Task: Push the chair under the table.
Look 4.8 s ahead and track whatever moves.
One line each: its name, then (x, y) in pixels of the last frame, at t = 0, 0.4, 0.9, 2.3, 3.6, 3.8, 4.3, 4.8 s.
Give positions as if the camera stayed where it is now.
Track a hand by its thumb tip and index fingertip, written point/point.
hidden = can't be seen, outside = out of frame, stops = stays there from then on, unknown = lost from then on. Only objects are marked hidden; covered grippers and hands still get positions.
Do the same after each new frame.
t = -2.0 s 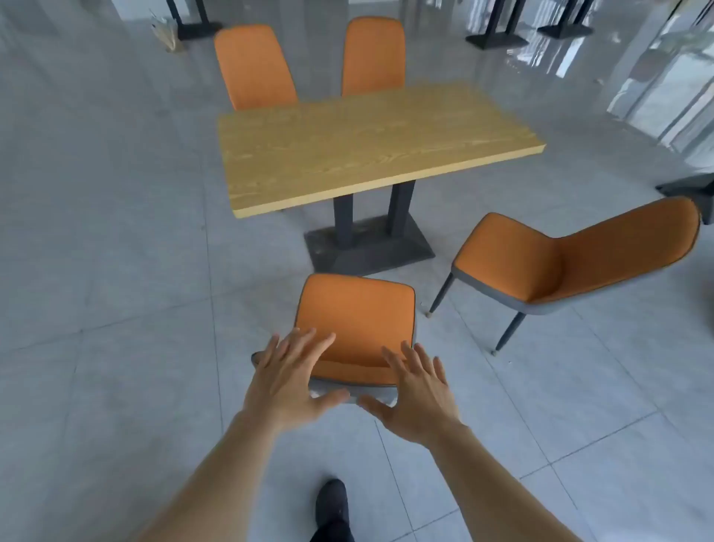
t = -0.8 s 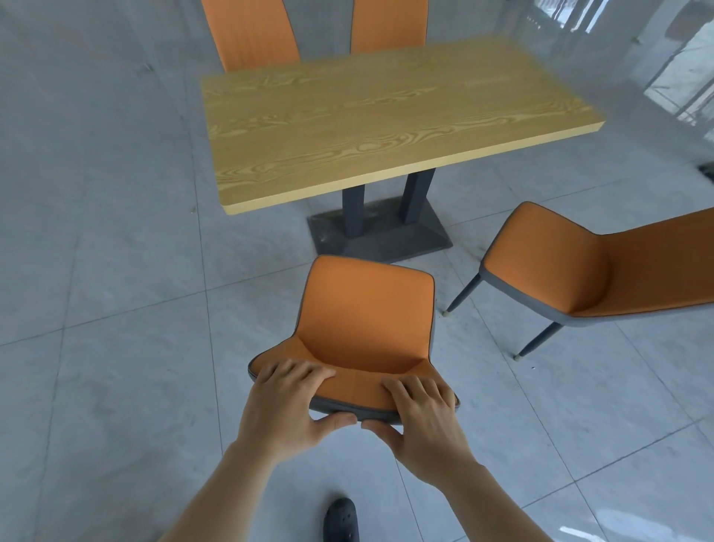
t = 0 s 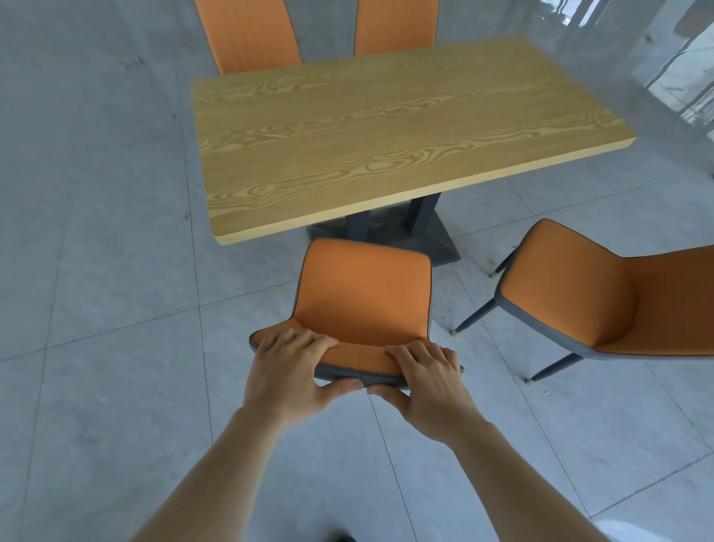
orange chair with grey back: (360, 316) (359, 292) (357, 280) (370, 294) stops
orange chair with grey back: (608, 300) (608, 300) (608, 300) (608, 300) (647, 294) (647, 295) (663, 283) (635, 249)
left hand: (360, 380)/(334, 347) (362, 339)/(337, 315) (362, 318)/(337, 297) outside outside outside outside outside
right hand: (372, 387)/(388, 356) (373, 347)/(387, 320) (372, 325)/(387, 303) outside outside outside outside outside

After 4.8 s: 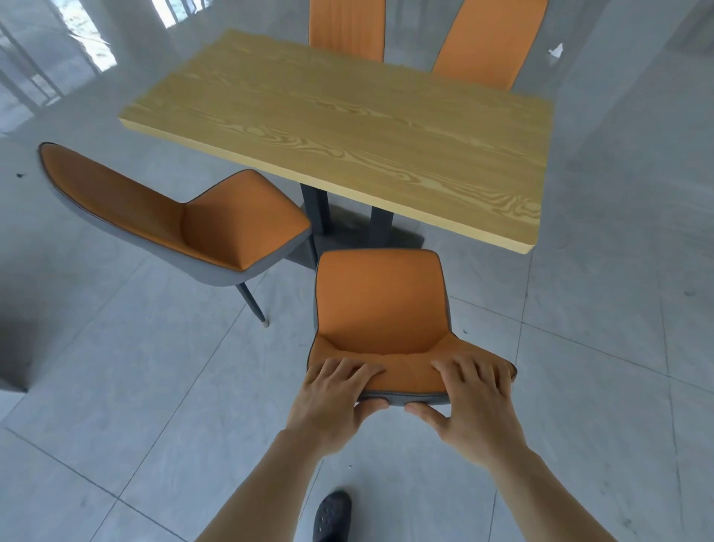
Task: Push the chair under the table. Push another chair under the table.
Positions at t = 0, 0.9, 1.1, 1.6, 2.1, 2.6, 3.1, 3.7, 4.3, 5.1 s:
orange chair with grey back: (387, 332) (386, 280) (392, 274) (408, 279) stops
left hand: (386, 397)/(380, 363) (390, 311)/(384, 294) (406, 303)/(394, 278) (640, 206)/(607, 168) outside outside outside outside outside outside
right hand: (410, 402)/(436, 369) (411, 314)/(431, 290) (418, 315)/(441, 284) (662, 224)/(672, 192) outside outside outside outside outside outside

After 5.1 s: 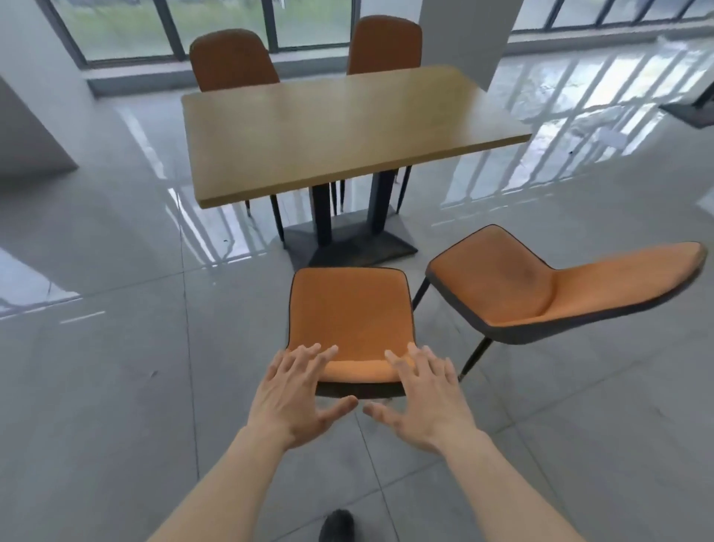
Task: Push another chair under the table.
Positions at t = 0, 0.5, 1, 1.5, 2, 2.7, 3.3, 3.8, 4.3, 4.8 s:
orange chair with grey back: (351, 333) (355, 337) (351, 316) (332, 273) (326, 249) (330, 254) stops
left hand: (356, 397)/(336, 343) (360, 388)/(334, 363) (351, 350)/(325, 333) (327, 276)/(306, 270) (316, 235)/(298, 233) (362, 224)/(341, 204) (705, 243)/(653, 202) outside/(701, 199) outside/(661, 245) (701, 273)/(643, 273)
right hand: (365, 401)/(390, 348) (376, 395)/(388, 359) (367, 358)/(378, 331) (343, 287)/(354, 268) (331, 244)/(344, 232) (375, 233)/(391, 209) outside/(713, 224) outside outside/(688, 230) (705, 270)/(656, 255)

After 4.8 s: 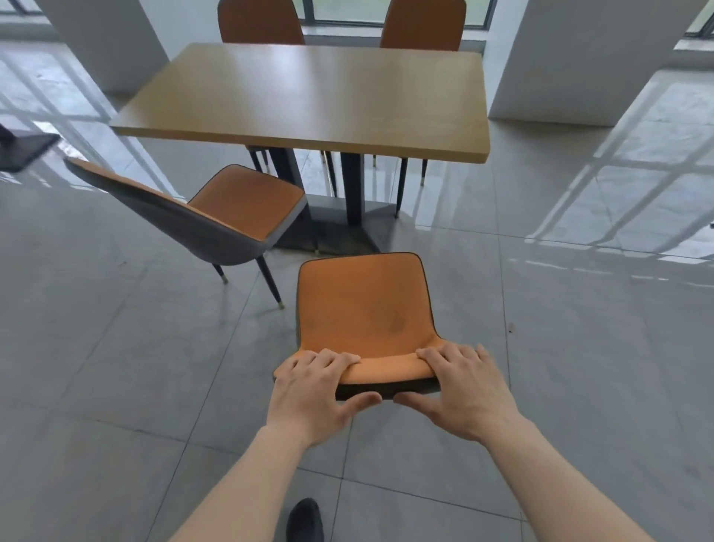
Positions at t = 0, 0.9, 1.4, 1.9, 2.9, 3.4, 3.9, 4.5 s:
orange chair with grey back: (370, 330) (366, 261) (366, 239) (364, 241) (354, 245) (358, 243) (358, 243) (371, 248)
left hand: (379, 392)/(356, 358) (355, 251)/(346, 240) (347, 210)/(342, 208) (341, 216)/(338, 209) (310, 216)/(312, 211) (319, 217)/(319, 212) (323, 216)/(321, 208) (183, 161)/(188, 144)
right hand: (396, 394)/(418, 351) (371, 252)/(397, 241) (362, 215)/(388, 213) (355, 219)/(386, 217) (326, 223)/(361, 225) (339, 230)/(367, 222) (336, 220)/(370, 220) (209, 169)/(254, 159)

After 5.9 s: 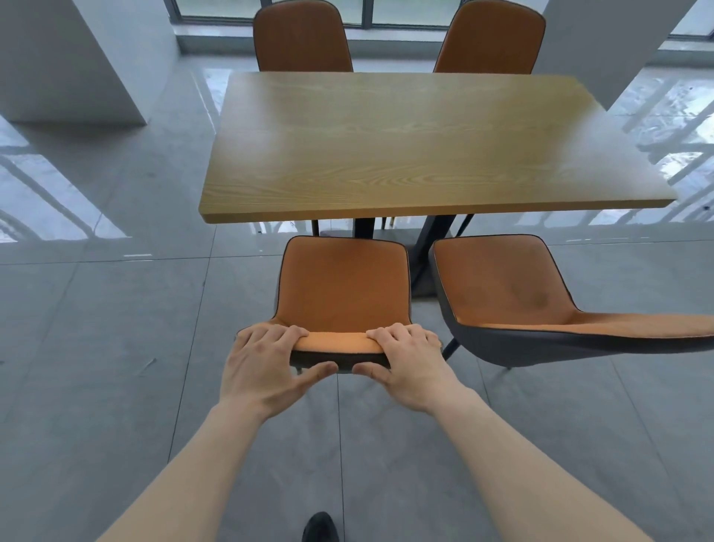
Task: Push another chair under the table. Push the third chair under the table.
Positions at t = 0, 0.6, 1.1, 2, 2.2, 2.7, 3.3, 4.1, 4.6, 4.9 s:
orange chair with grey back: (341, 310) (353, 314) (353, 317) (355, 316) (357, 316) (358, 191) stops
left hand: (335, 363)/(307, 335) (369, 366)/(333, 341) (367, 374)/(332, 350) (372, 377)/(334, 339) (369, 379)/(328, 334) (268, 324)/(223, 269) outside outside outside outside
right hand: (355, 360)/(368, 330) (390, 360)/(395, 330) (388, 372)/(392, 335) (391, 376)/(402, 333) (398, 381)/(412, 330) (310, 331)/(336, 262) outside outside outside outside

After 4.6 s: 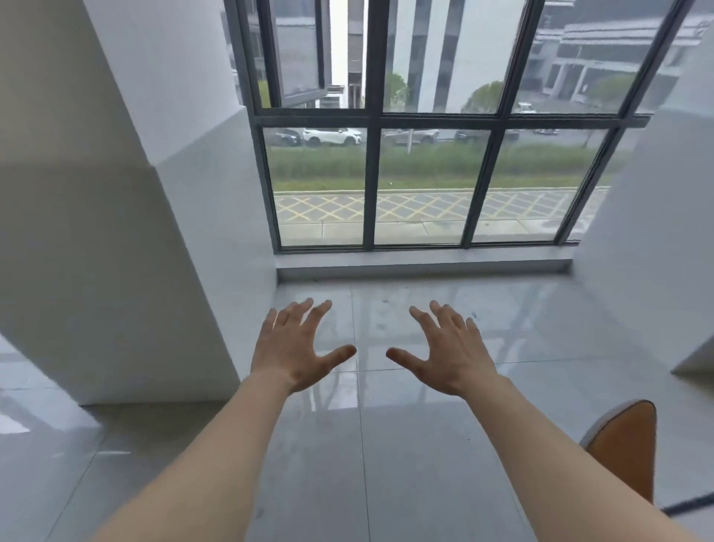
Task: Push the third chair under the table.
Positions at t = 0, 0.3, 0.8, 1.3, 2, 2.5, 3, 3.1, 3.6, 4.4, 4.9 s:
orange chair with grey back: (625, 447) (625, 447) (625, 447) (625, 447) (625, 447) (666, 460) (662, 436) (663, 427) (666, 420) (668, 420) (662, 418)
left hand: (352, 344)/(327, 297) (422, 262)/(409, 233) (552, 212)/(553, 194) (692, 252)/outside (661, 396)/outside (622, 404)/(643, 434) (629, 381)/(643, 407) (638, 372)/(650, 400) (643, 362)/(659, 396) (648, 360)/(659, 396) (640, 361)/(650, 391)
right hand: (390, 347)/(413, 305) (445, 266)/(466, 247) (575, 227)/(610, 224) (707, 270)/outside (653, 407)/(683, 471) (615, 406)/(624, 461) (626, 373)/(604, 414) (632, 364)/(609, 405) (633, 362)/(619, 398) (638, 364)/(619, 397) (634, 358)/(608, 392)

